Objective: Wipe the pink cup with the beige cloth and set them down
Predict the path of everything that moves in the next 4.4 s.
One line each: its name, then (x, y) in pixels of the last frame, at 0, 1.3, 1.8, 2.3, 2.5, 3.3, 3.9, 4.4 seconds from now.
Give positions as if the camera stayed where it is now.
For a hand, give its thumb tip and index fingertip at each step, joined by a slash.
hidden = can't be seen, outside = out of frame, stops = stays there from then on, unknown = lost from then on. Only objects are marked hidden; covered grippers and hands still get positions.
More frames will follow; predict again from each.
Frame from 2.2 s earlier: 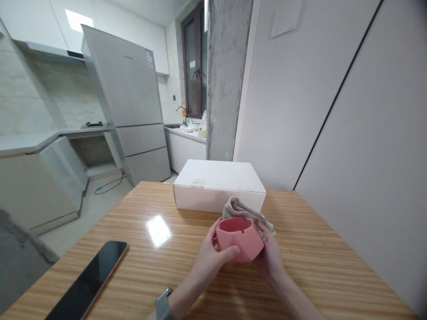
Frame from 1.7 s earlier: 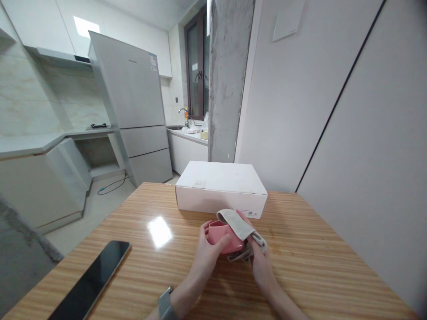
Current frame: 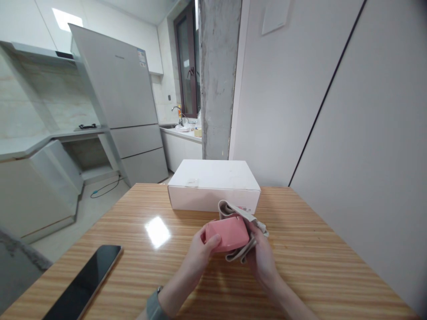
pink cup: (228, 235) (217, 235) (223, 233) (227, 249) (227, 247) (213, 228) stops
beige cloth: hidden (236, 232) (252, 226) (242, 228) (240, 225) (234, 233) stops
left hand: (220, 234)/(221, 222) (219, 234)/(211, 214) (211, 223)/(221, 221) (218, 239)/(233, 238) (207, 225)/(244, 254) (219, 235)/(211, 214) (219, 229)/(198, 207) (216, 228)/(200, 209)

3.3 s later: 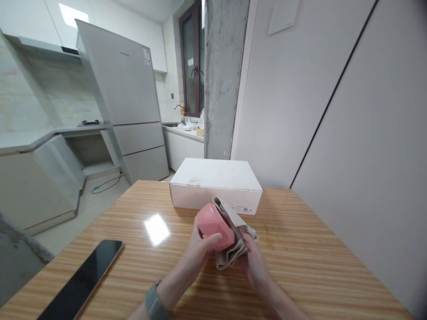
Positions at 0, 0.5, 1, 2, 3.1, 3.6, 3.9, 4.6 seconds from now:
pink cup: (214, 227) (215, 224) (215, 224) (217, 226) (220, 227) (218, 228) (219, 229) (221, 233)
left hand: (221, 234)/(212, 212) (220, 227)/(200, 206) (218, 227)/(202, 208) (223, 235)/(206, 207) (227, 246)/(211, 209) (221, 232)/(203, 206) unknown

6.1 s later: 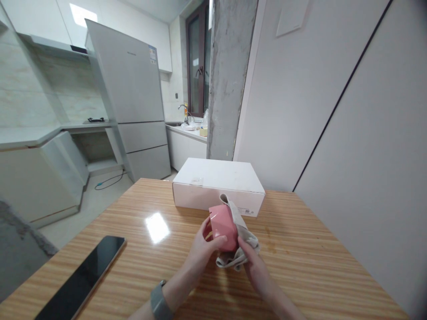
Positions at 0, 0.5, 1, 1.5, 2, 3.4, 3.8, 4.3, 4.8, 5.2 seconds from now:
pink cup: (223, 228) (222, 227) (220, 224) (216, 223) (232, 244) (282, 232) (289, 234) (283, 236) stops
beige cloth: (242, 233) (244, 235) (238, 250) (239, 239) (246, 221) outside outside outside stops
left hand: (227, 237)/(218, 216) (229, 247)/(206, 207) (226, 243)/(204, 202) (222, 239)/(202, 201) (229, 246)/(213, 210) (299, 255)/(272, 211) (306, 256)/(287, 220) (276, 266)/(276, 249) (216, 300)/(220, 310) (217, 302)/(220, 314)
right hand: (239, 239)/(232, 232) (242, 225)/(235, 221) (238, 226)/(231, 223) (244, 224)/(236, 220) (250, 222)/(243, 222) (324, 288)/(315, 260) (323, 293)/(308, 259) (306, 280)/(294, 270) (238, 310)/(236, 319) (236, 312)/outside

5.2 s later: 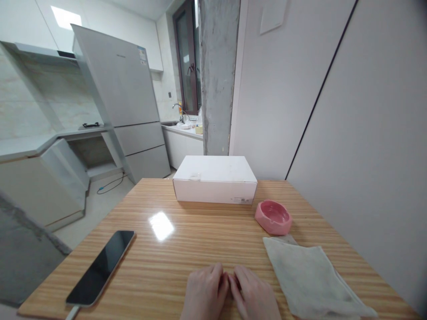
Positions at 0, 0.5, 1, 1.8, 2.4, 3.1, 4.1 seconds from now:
pink cup: (274, 217) (274, 217) (274, 217) (274, 217) (274, 217) (274, 217) (197, 204)
left hand: (219, 274)/(222, 283) (218, 274)/(222, 283) (218, 275)/(222, 283) (219, 275)/(222, 283) (219, 275)/(222, 283) (227, 260)/(233, 265) (206, 210)/(193, 192)

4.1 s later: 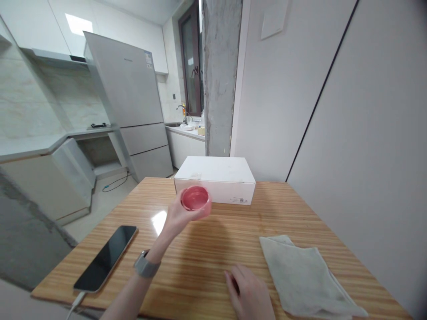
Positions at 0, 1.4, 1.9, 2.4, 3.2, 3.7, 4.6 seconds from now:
pink cup: (196, 202) (172, 208) stops
beige cloth: (304, 278) (301, 280) (163, 258) (146, 257) (143, 259) stops
left hand: (204, 208)/(193, 191) (272, 275)/(268, 267) (145, 254)/(142, 250) (162, 258)/(164, 253) (212, 267)/(214, 274) (212, 268)/(215, 274) (205, 261)/(210, 237)

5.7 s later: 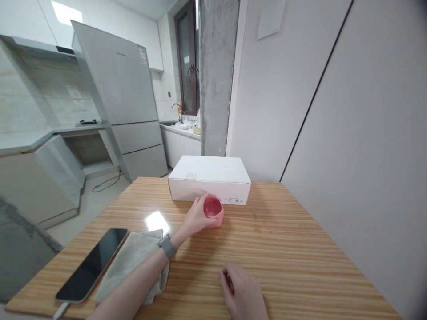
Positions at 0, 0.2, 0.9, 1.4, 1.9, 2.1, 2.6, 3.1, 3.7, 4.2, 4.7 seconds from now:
pink cup: (201, 211) (209, 212) (209, 212) (209, 212) (210, 211) (211, 211) (216, 215) (220, 233) (211, 227) (205, 231) (207, 233)
beige cloth: (135, 265) (135, 265) (191, 262) (230, 261) (247, 256) (262, 236) (228, 195) (226, 214) (216, 212) (215, 225) (217, 223)
right hand: (223, 271)/(225, 283) (222, 272)/(224, 284) (220, 266)/(222, 282) (253, 243)/(234, 247) (256, 247)/(251, 240) (270, 232)/(268, 226) (230, 203)/(226, 202) (239, 218)/(228, 217) (218, 230)/(207, 217) (216, 245)/(203, 227) (217, 242)/(206, 228)

